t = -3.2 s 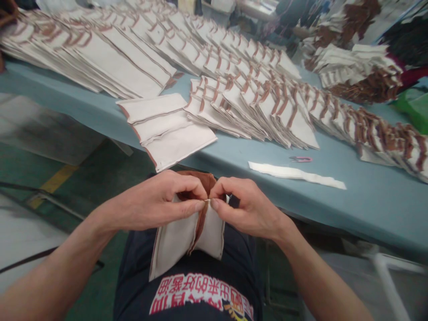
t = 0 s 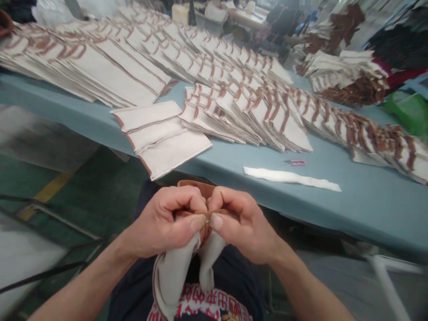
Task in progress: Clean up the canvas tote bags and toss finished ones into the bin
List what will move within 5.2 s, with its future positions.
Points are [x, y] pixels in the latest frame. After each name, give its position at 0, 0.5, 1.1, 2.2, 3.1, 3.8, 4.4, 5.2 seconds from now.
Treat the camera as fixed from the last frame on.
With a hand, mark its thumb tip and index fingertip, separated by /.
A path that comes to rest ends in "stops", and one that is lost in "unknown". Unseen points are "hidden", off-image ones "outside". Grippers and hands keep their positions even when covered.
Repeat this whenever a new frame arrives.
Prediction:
cream canvas tote bag with brown lining: [191, 245] [187, 245] [189, 241] [186, 243] [199, 229] [188, 238] [182, 240] [181, 238]
left hand: [209, 221]/[191, 232] [208, 214]/[188, 222] [208, 206]/[198, 221] [206, 195]/[189, 213] [199, 213]/[206, 216] [200, 206]/[198, 221] [200, 205]/[189, 222] [187, 205]/[191, 214]
right hand: [203, 227]/[218, 226] [207, 210]/[217, 229] [214, 203]/[223, 226] [218, 207]/[216, 219] [226, 190]/[223, 201] [207, 213]/[210, 211] [205, 203]/[206, 219] [207, 199]/[208, 211]

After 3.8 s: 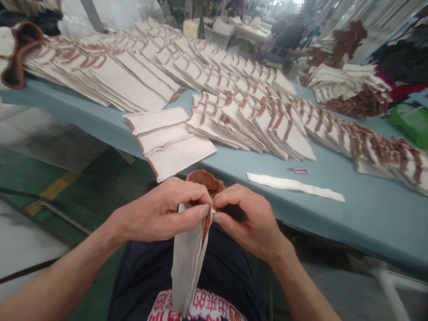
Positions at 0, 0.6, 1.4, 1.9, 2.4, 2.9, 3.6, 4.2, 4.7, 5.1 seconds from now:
cream canvas tote bag with brown lining: [194, 236] [187, 238] [187, 237] [188, 229] [186, 234] [194, 234] [199, 239] [198, 233] [199, 237] [199, 239]
left hand: [206, 207]/[203, 221] [205, 206]/[194, 222] [192, 206]/[196, 215] [190, 198]/[185, 208] [195, 201]/[193, 211] [188, 191]/[182, 207] [193, 205]/[201, 207] [201, 201]/[190, 211] [216, 213]/[196, 218] [214, 206]/[195, 217]
right hand: [212, 214]/[215, 212] [211, 205]/[210, 220] [212, 201]/[212, 212] [203, 206]/[209, 208] [201, 211]/[211, 217] [206, 202]/[207, 208] [208, 208]/[211, 213] [217, 209]/[213, 216] [218, 213]/[214, 220] [220, 209]/[218, 221]

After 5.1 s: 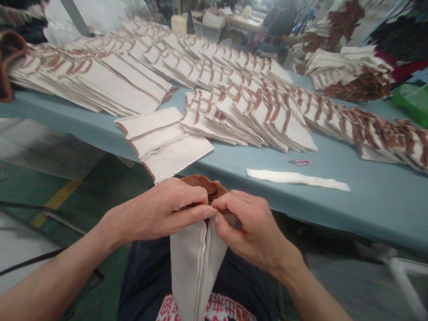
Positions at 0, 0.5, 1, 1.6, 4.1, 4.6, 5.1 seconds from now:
cream canvas tote bag with brown lining: [198, 245] [200, 249] [201, 251] [210, 254] hidden [148, 227] [175, 213]
white fabric strip: hidden hidden hidden hidden hidden [177, 197] [204, 221]
left hand: [212, 209]/[193, 222] [214, 223]/[191, 239] [214, 222]/[193, 238] [234, 235]/[198, 239] unknown
right hand: [218, 212]/[216, 224] [217, 219]/[225, 233] [225, 211]/[231, 234] [215, 223]/[231, 237] [93, 240]/[102, 244] [205, 197]/[191, 183] [219, 203]/[218, 208]

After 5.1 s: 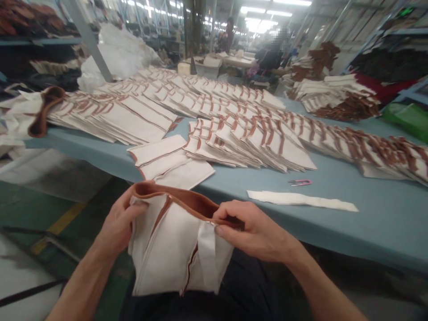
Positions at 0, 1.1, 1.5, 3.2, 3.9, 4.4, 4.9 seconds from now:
cream canvas tote bag with brown lining: [179, 241] [208, 251] [203, 243] [224, 269] [212, 254] [204, 270] [246, 282]
white fabric strip: [207, 250] [220, 220] [214, 236] [215, 218] [235, 247] outside [287, 266]
left hand: [148, 200]/[152, 189] [197, 241]/[200, 245] [199, 238]/[204, 244] unknown
right hand: [221, 230]/[220, 236] [224, 229]/[222, 217] [210, 241]/[221, 252] [220, 217]/[227, 229] [242, 257]/[255, 280] outside [295, 268]/[293, 282]

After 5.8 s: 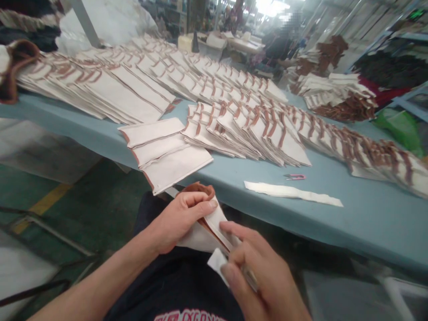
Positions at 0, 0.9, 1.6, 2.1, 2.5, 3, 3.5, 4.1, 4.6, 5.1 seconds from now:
cream canvas tote bag with brown lining: [204, 225] [202, 251] [196, 253] [192, 245] [190, 247] [191, 251] [190, 250] [192, 251] [190, 252] [190, 255]
white fabric strip: [218, 264] [209, 269] [213, 260] [202, 234] [202, 235] [202, 238] [198, 237] [199, 235] [202, 236] [204, 238]
left hand: [225, 204]/[212, 216] [203, 225]/[193, 238] [190, 219]/[188, 239] [195, 217]/[192, 241] [195, 219]/[191, 242] [196, 221]/[189, 246] [193, 224]/[189, 248] [193, 223]/[190, 248] [195, 222]/[186, 246] [192, 238]/[195, 239]
right hand: [231, 261]/[234, 278] [218, 264]/[219, 275] [221, 256]/[222, 272] [202, 232]/[212, 244] [202, 230]/[211, 247] [205, 230]/[212, 245] [204, 232]/[204, 241] [203, 230]/[205, 243] [199, 227]/[202, 238] [200, 228]/[203, 238]

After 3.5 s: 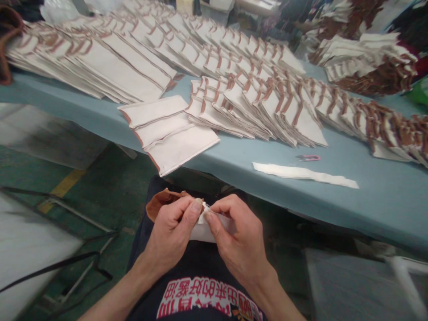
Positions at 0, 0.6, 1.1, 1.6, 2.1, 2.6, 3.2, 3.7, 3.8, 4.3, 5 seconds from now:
cream canvas tote bag with brown lining: [197, 226] [199, 227] [197, 229] [197, 232] [200, 231] [199, 230] [196, 230] [203, 240] [205, 242] [221, 244] [216, 238]
white fabric strip: [204, 215] [205, 213] [208, 214] [210, 216] [212, 216] [210, 217] [206, 226] [221, 251] [222, 254] [213, 255] [218, 259]
left hand: [199, 202]/[195, 224] [199, 202]/[196, 224] [201, 200]/[193, 223] [199, 216]/[201, 216] [202, 215]/[203, 220] [197, 215]/[202, 224] [194, 221]/[199, 230] [200, 213]/[206, 225] [202, 216]/[207, 229] [193, 211]/[196, 221] [196, 215]/[211, 223]
right hand: [211, 210]/[211, 218] [210, 208]/[212, 220] [205, 205]/[208, 216] [207, 206]/[210, 216] [206, 208]/[209, 217] [204, 211]/[208, 219] [205, 205]/[203, 205] [212, 219]/[207, 196] [209, 218]/[211, 211] [207, 212]/[226, 217] [217, 218]/[221, 222]

